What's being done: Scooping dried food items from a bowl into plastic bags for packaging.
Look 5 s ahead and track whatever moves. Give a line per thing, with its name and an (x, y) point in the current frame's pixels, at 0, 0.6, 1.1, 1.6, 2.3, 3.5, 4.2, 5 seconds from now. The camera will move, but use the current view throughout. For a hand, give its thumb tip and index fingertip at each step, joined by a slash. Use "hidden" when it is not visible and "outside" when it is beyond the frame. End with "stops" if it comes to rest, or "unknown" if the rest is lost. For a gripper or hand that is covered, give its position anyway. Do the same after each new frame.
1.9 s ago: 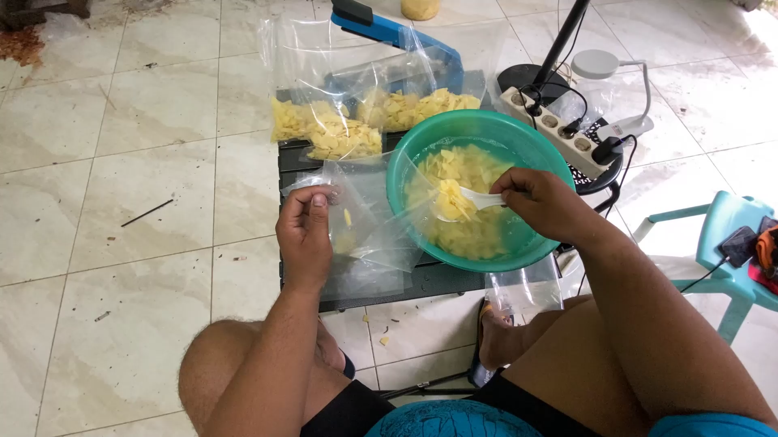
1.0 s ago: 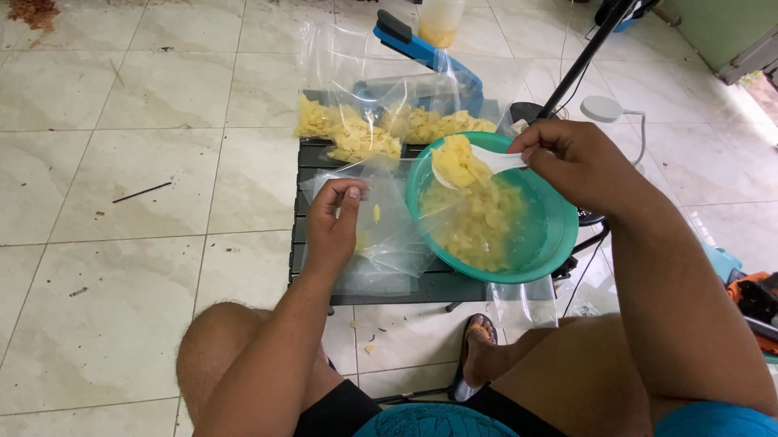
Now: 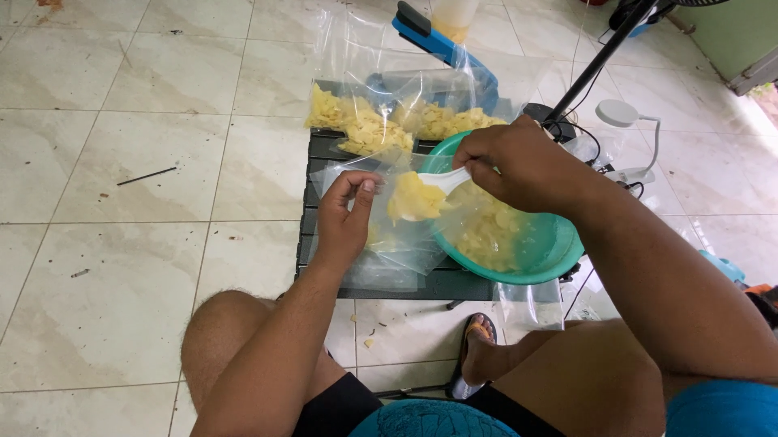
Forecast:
white plastic spoon: (442, 185) (420, 186) (545, 154) (553, 198) (506, 212) (494, 213) (490, 241) (490, 245)
right hand: (469, 165)/(469, 175) (448, 167)/(460, 174) (593, 154)/(578, 153) (586, 200)/(578, 197) (526, 207)/(520, 208) (524, 211)/(516, 211) (520, 244)/(513, 244) (523, 249)/(514, 246)

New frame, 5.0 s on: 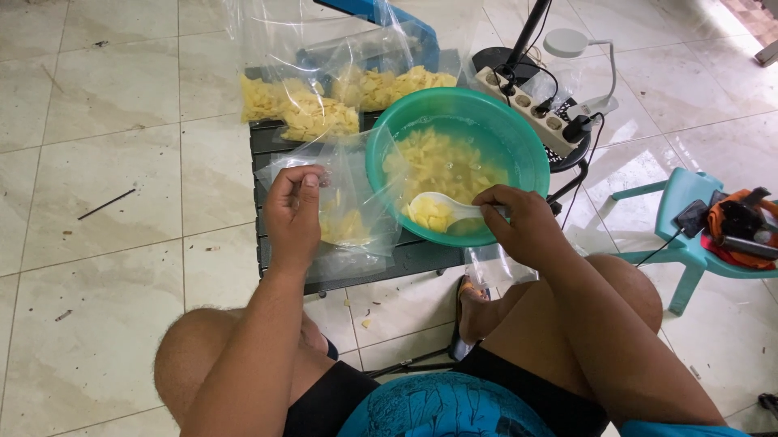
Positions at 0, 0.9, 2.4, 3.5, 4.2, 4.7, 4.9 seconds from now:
white plastic spoon: (452, 210) (453, 208) (424, 137) (488, 121) (508, 175) (453, 192) (443, 193)
right hand: (485, 208)/(476, 207) (489, 202)/(478, 199) (472, 134)/(458, 130) (529, 122)/(519, 117) (541, 163)/(532, 170) (468, 185)/(464, 184) (461, 183)/(455, 186)

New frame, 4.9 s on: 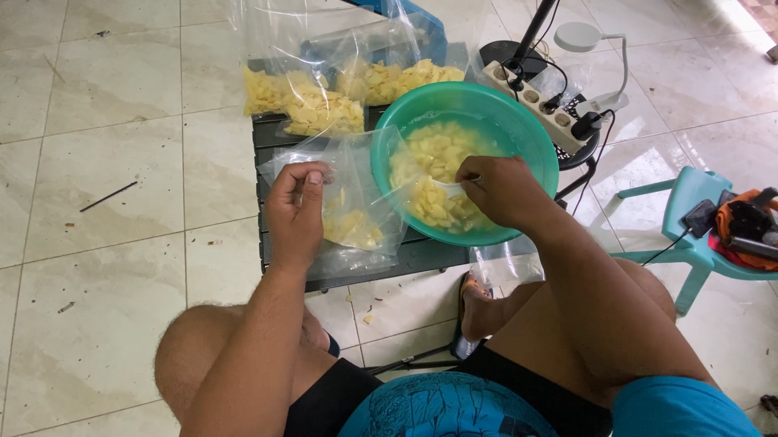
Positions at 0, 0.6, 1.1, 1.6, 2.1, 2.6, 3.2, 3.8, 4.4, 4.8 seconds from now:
right hand: (468, 181)/(462, 184) (464, 184)/(461, 189) (461, 185)/(462, 191) (468, 177)/(459, 180) (482, 173)/(475, 173) (474, 184)/(467, 189) (473, 185)/(468, 190) (474, 184)/(467, 189) (474, 185)/(469, 190) (474, 187)/(475, 192)

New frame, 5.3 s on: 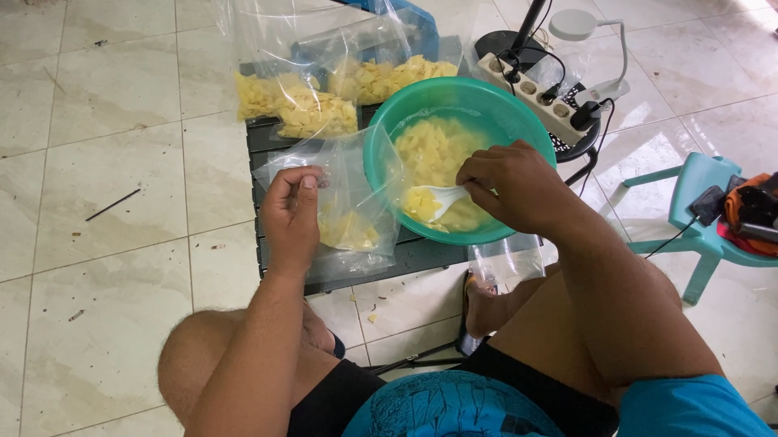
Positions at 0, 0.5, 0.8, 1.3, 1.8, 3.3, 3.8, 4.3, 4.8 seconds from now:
white plastic spoon: (440, 198) (442, 194) (431, 186) (445, 148) (419, 154) (400, 124) (379, 138) (361, 170) (359, 137)
left hand: (306, 174)/(318, 172) (301, 174)/(313, 176) (299, 174)/(313, 176) (300, 174)/(314, 176) (309, 175)/(320, 175) (325, 181)/(322, 170) (323, 179)/(324, 174) (323, 179)/(325, 171) (325, 191)/(312, 164)
right hand: (467, 183)/(470, 191) (473, 178)/(466, 182) (463, 172)/(455, 178) (485, 149)/(476, 145) (469, 134)/(456, 130) (444, 98)/(445, 110) (420, 109)/(432, 130) (410, 148)/(412, 165) (398, 126)/(401, 128)

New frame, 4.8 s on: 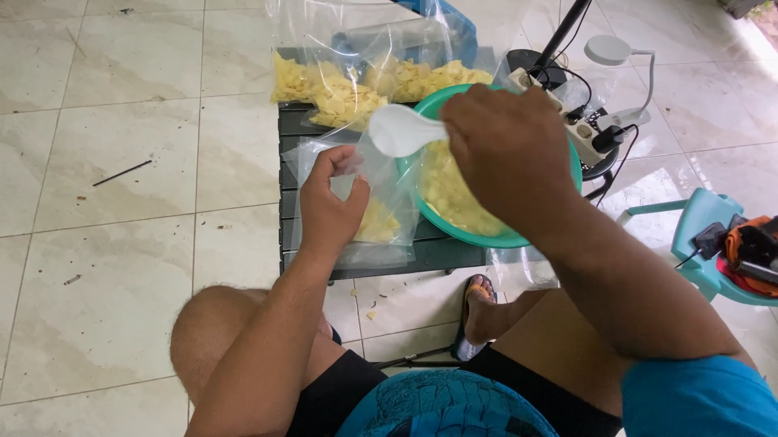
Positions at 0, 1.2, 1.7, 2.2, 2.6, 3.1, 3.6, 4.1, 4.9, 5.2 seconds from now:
white plastic spoon: (410, 130) (452, 190) (549, 141) (521, 166) (474, 175) (460, 195) (469, 206) (474, 211) (464, 200) (466, 199)
left hand: (362, 180)/(352, 152) (345, 160)/(354, 159) stops
right hand: (450, 123)/(452, 125) (482, 184)/(480, 188) (590, 131)/(580, 146) (552, 158)/(547, 169) (489, 169)/(493, 172) (490, 190)/(485, 188) (500, 208)/(496, 207) (507, 212)/(501, 212) (501, 197)/(492, 198) (505, 195)/(494, 197)

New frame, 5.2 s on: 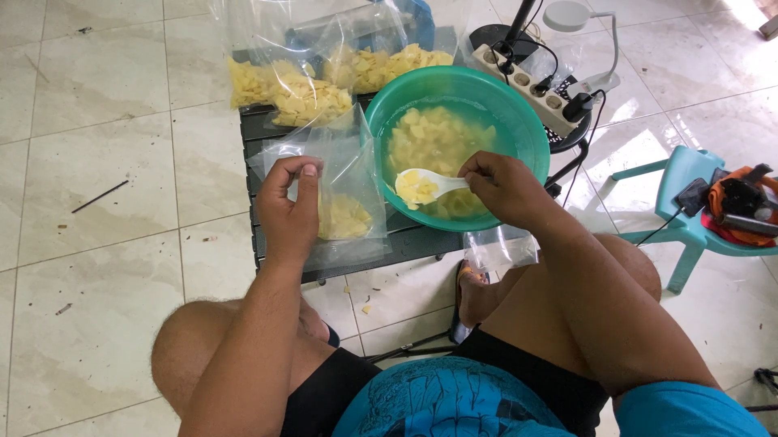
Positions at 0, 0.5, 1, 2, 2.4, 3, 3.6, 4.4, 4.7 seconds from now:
white plastic spoon: (435, 185) (437, 180) (435, 185) (437, 184) (447, 161) (377, 120) (352, 142) (350, 153) (348, 148)
left hand: (307, 163)/(317, 163) (307, 164)/(316, 163) (308, 164)/(318, 162) (309, 164)/(318, 162) (306, 164)/(316, 159) (305, 167)/(318, 162) (304, 165)/(314, 159) (327, 173)/(331, 151) (319, 172)/(332, 166)
right hand: (473, 176)/(463, 179) (476, 170)/(466, 172) (471, 176)/(462, 179) (471, 176)/(464, 178) (486, 161)/(476, 158) (423, 86)/(417, 99) (381, 95)/(396, 115) (377, 115)/(388, 131) (378, 118)/(383, 124)

